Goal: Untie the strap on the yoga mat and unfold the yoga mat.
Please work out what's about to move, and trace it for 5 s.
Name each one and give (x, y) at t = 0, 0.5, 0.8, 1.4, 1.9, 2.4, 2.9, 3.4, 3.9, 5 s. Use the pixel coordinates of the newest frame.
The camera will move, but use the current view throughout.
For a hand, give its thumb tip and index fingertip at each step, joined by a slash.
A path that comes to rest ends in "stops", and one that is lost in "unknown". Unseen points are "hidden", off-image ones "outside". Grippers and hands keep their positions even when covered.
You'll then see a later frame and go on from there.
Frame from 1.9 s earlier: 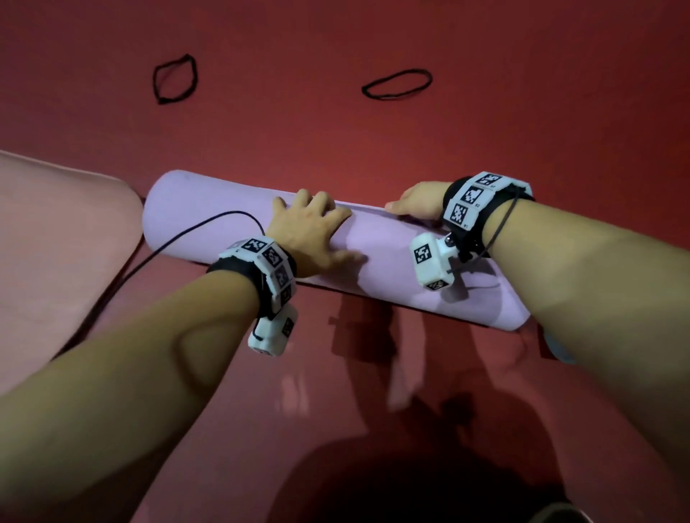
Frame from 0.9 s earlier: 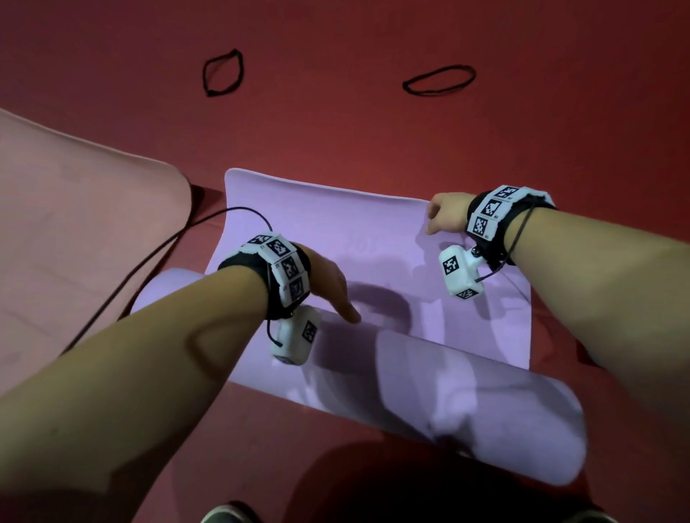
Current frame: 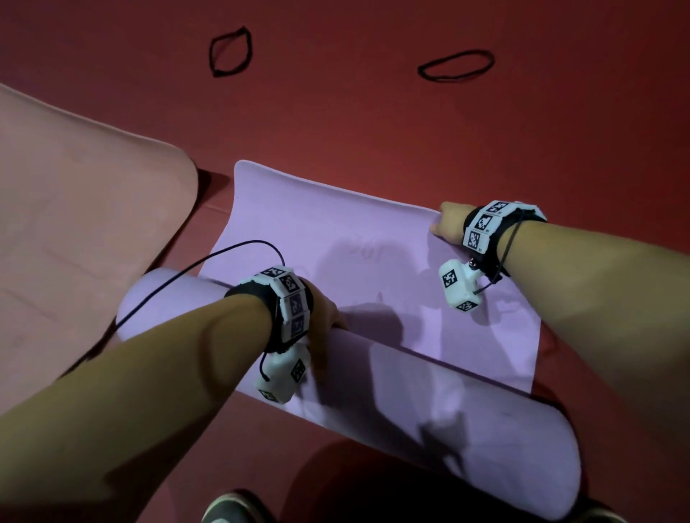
purple yoga mat: (372, 329) (364, 322) (351, 324) (342, 342) (337, 382) (337, 398) (326, 451) outside outside outside
left hand: (335, 385)/(347, 348) (348, 305)/(332, 317) (316, 310)/(306, 315) (287, 351)/(274, 345) (300, 432)/(252, 403) (285, 459)/(237, 444) outside/(244, 477) outside outside outside
right hand: (436, 226)/(446, 221) (381, 242)/(360, 207) (352, 254)/(359, 210) (296, 344)/(291, 290) (327, 372)/(293, 302) (328, 368)/(302, 300) (304, 466)/(310, 404) outside outside outside

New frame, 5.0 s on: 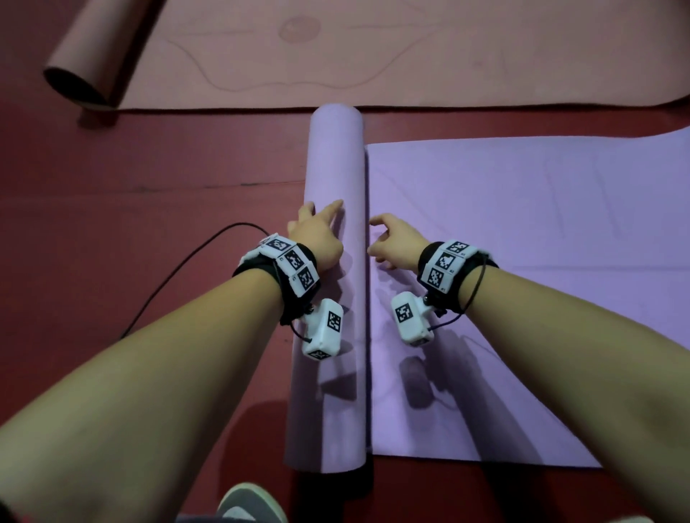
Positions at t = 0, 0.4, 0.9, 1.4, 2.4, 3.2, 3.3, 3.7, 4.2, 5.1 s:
purple yoga mat: (453, 297) (437, 280) (404, 259) (410, 241) (372, 246) (239, 259) (237, 255) (218, 252) (210, 259) (189, 265)
left hand: (327, 245)/(334, 201) (331, 247)/(295, 206) (314, 227)/(292, 191) (284, 230)/(264, 196) (265, 277)/(227, 211) (147, 276)/(154, 247) (146, 261)/(153, 239) (124, 287)/(137, 273) (116, 295)/(103, 245) (81, 291)/(62, 245)
right hand: (370, 251)/(368, 227) (347, 251)/(339, 224) (325, 266)/(331, 227) (326, 258)/(329, 229) (284, 244)/(306, 245) (218, 274)/(213, 251) (218, 271)/(215, 255) (169, 260)/(162, 278) (91, 258)/(145, 264) (81, 260)/(69, 241)

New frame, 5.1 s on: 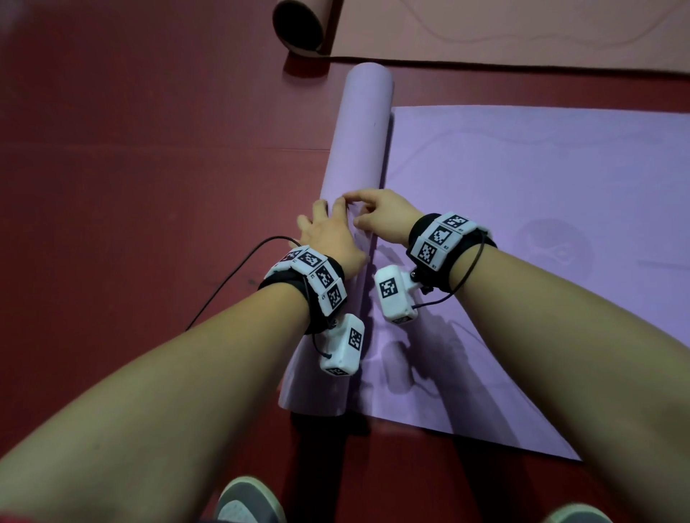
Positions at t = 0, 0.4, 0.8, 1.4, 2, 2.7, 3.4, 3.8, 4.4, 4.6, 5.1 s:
purple yoga mat: (512, 243) (496, 240) (467, 240) (502, 214) (408, 246) (341, 224) (278, 222) (269, 221) (204, 228) (200, 227) (205, 225)
left hand: (364, 256)/(341, 203) (352, 265)/(313, 201) (345, 255)/(293, 203) (288, 247)/(302, 202) (269, 250)/(245, 204) (210, 235)/(200, 205) (159, 259)/(150, 202) (155, 251)/(139, 193) (95, 257)/(84, 262) (90, 272)/(93, 273) (125, 261)/(115, 266)
right hand: (362, 222)/(345, 198) (359, 209)/(362, 170) (333, 245)/(350, 202) (351, 263)/(347, 219) (328, 262)/(344, 225) (242, 212)/(258, 204) (166, 202)/(194, 174) (163, 194)/(170, 165) (119, 241)/(116, 202) (123, 250)/(116, 211) (135, 248)/(123, 223)

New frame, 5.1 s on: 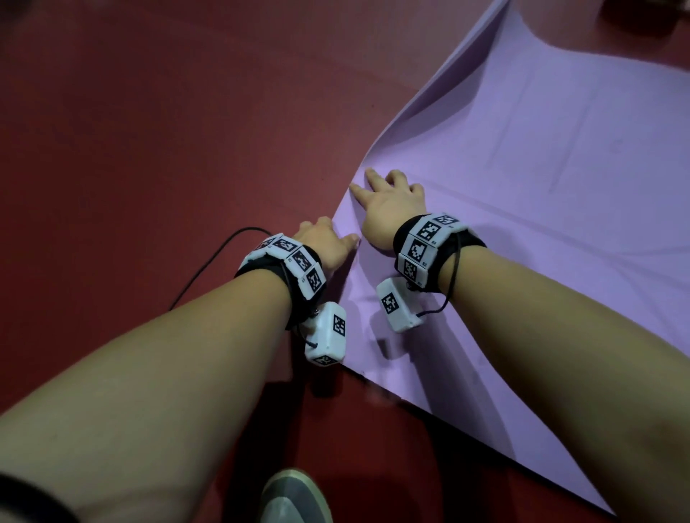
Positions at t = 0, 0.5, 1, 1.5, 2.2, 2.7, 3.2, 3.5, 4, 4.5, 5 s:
purple yoga mat: (512, 232) (529, 241) (511, 232) (505, 223) (545, 230) (603, 232) hidden hidden hidden hidden hidden
left hand: (354, 235)/(326, 232) (359, 235)/(356, 193) (415, 224)/(391, 152) (414, 223)/(392, 150) (407, 225)/(380, 175) (380, 244)/(374, 188) (461, 293)/(444, 238) outside/(658, 247) unknown
right hand: (369, 222)/(354, 182) (407, 162)/(406, 108) (429, 131)/(408, 107) (400, 109)/(413, 71) (397, 168)/(381, 131) (414, 219)/(400, 171) (598, 255)/(605, 177) outside unknown

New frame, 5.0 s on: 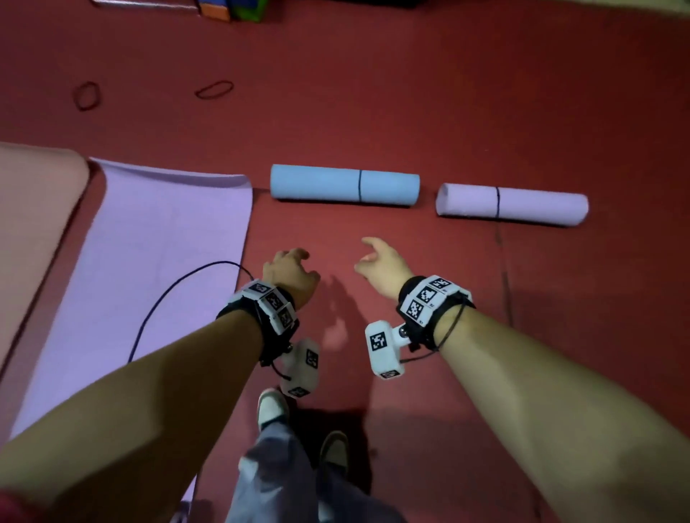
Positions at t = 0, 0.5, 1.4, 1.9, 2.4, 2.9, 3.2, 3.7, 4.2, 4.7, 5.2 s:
blue yoga mat: (345, 185) (345, 185) (345, 185) (346, 190) (345, 196) (345, 191) (337, 168) (329, 173) stops
black loop strap: (360, 185) (360, 185) (360, 185) (360, 185) (359, 185) (361, 180) (366, 160) (393, 156) (394, 157) (401, 155) (408, 148)
left hand: (314, 274)/(306, 255) (338, 195)/(335, 184) (360, 172)/(351, 168) (352, 183)/(346, 162) (348, 188)/(350, 174) (357, 192)/(356, 169) (353, 179)/(346, 153) (348, 183)/(342, 158) (370, 181)/(368, 149) (374, 174)/(371, 148) (375, 172)/(370, 147)
right hand: (361, 264)/(364, 240) (388, 194)/(392, 182) (380, 164)/(376, 161) (358, 166)/(361, 168) (360, 172)/(367, 171) (364, 162)/(366, 166) (367, 143)/(366, 145) (399, 141)/(402, 140) (391, 144)/(395, 145) (404, 140)/(406, 143) (411, 140)/(414, 147)

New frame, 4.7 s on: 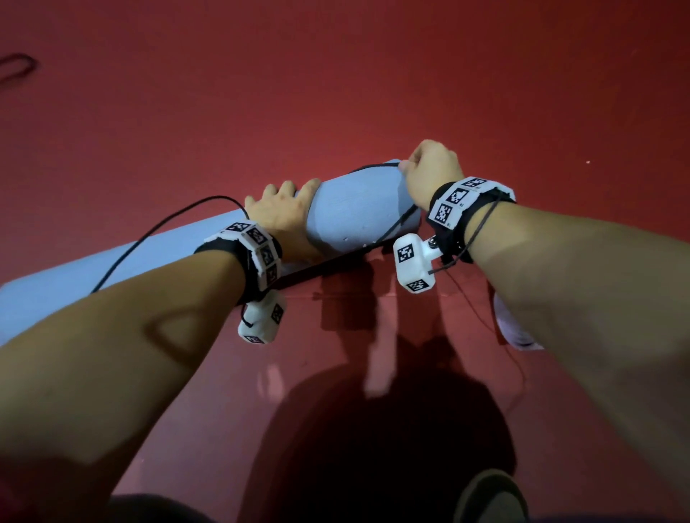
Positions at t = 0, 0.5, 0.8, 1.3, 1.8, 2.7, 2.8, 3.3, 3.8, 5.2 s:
blue yoga mat: (216, 246) (210, 247) (207, 245) (216, 259) (262, 288) (278, 298) (276, 298) (281, 301) (282, 316) (266, 332)
black loop strap: (401, 199) (420, 177) (434, 185) (411, 161) (355, 206) (339, 79) stops
left hand: (328, 258)/(317, 187) (327, 259)/(313, 186) (320, 259)/(309, 181) (332, 276)/(323, 202) (361, 329)/(372, 251) (265, 321)/(277, 255) (255, 331)/(275, 257) (252, 338)/(270, 265) (283, 288)/(261, 285) (241, 377)/(273, 334)
right hand: (407, 159)/(412, 165) (424, 156)/(434, 173) (436, 174)/(447, 175) (421, 141)/(418, 156) (340, 175)/(350, 187) (319, 129)/(338, 101) (310, 187)/(311, 162) (315, 255)/(320, 258) (319, 258)/(329, 256) (275, 271)/(295, 256)

